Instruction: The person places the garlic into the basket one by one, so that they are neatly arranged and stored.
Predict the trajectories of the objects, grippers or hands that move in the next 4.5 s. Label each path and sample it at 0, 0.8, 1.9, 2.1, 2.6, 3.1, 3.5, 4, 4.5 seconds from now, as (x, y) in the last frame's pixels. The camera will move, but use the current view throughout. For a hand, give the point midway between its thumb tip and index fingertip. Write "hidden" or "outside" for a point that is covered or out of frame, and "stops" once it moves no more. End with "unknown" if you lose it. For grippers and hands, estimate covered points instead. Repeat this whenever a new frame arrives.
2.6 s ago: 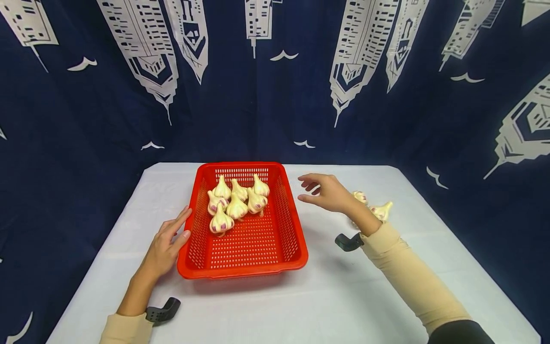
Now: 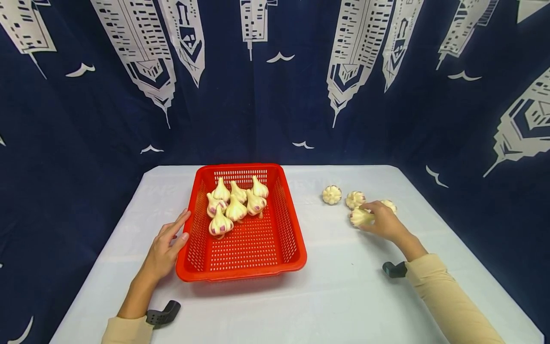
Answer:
garlic bulb: (362, 217) (359, 218) (351, 213) (348, 208) (345, 198) (333, 194) (325, 190) (309, 186) (289, 182)
right hand: (367, 217) (364, 217) (355, 211) (352, 207) (348, 198) (339, 192) (330, 188) (314, 186) (292, 181)

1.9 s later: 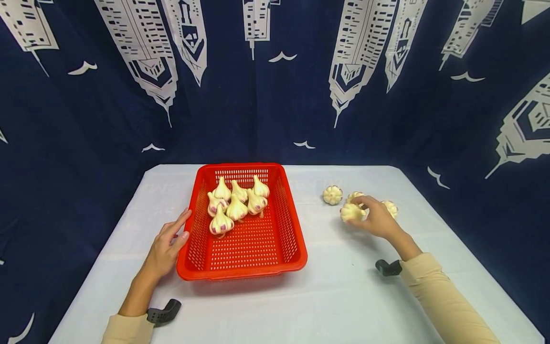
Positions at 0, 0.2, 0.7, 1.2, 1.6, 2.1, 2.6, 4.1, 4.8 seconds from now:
garlic bulb: (352, 213) (349, 208) (346, 199) (334, 194) (327, 190) (310, 186) (290, 182) (247, 190) (234, 196)
right hand: (356, 212) (353, 208) (349, 198) (340, 192) (331, 188) (315, 187) (293, 181) (251, 191) (241, 194)

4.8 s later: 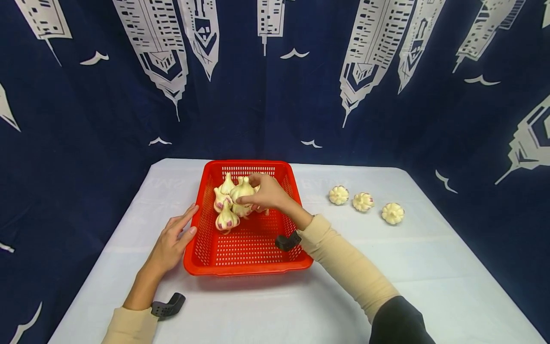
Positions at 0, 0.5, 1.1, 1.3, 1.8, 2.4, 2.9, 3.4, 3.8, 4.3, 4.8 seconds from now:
garlic bulb: (242, 193) (245, 206) (248, 221) (248, 222) (247, 222) (238, 233) stops
right hand: (248, 191) (250, 206) (253, 221) (254, 224) (253, 223) (254, 222) (253, 217) (259, 209) (268, 202) (283, 199) (295, 195)

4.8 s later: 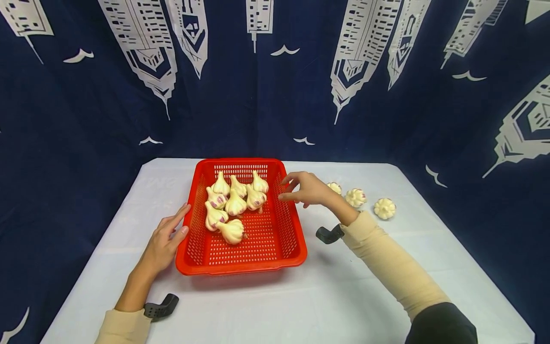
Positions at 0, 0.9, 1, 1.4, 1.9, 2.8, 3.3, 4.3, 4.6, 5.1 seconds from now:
garlic bulb: (385, 208) (385, 208) (385, 208) (385, 208) (385, 208) (383, 208) (383, 208) (387, 189) (384, 182) (372, 177)
right hand: (287, 192) (325, 187) (328, 186) (348, 185) (372, 186) (395, 200) (389, 204) (392, 186) (388, 180) (377, 176)

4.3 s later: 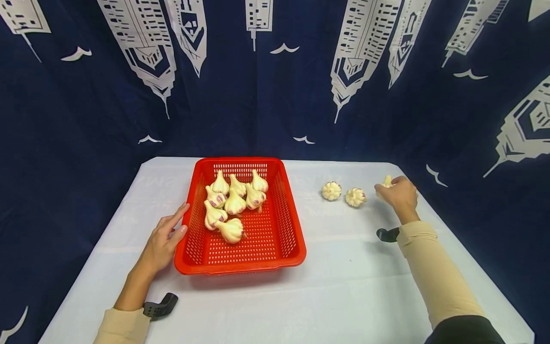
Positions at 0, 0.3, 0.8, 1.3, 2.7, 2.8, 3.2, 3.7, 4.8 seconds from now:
garlic bulb: (387, 188) (384, 181) (372, 176) (358, 172) (317, 166) (313, 166) (299, 169) (284, 175) (260, 174)
right hand: (392, 185) (389, 179) (377, 175) (363, 170) (319, 165) (316, 164) (302, 168) (284, 179) (258, 177)

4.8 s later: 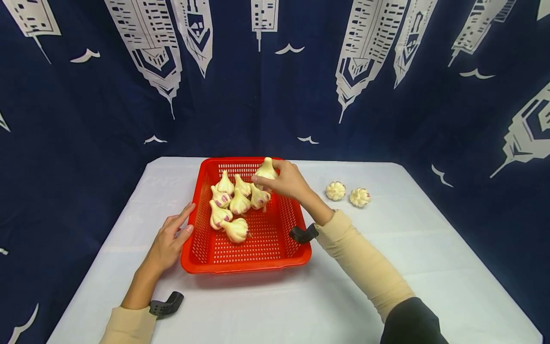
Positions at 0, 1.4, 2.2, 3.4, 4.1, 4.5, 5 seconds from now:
garlic bulb: (266, 174) (249, 205) (249, 218) stops
right hand: (264, 177) (257, 199) (264, 214) (261, 215) (262, 208) (269, 202) (281, 198)

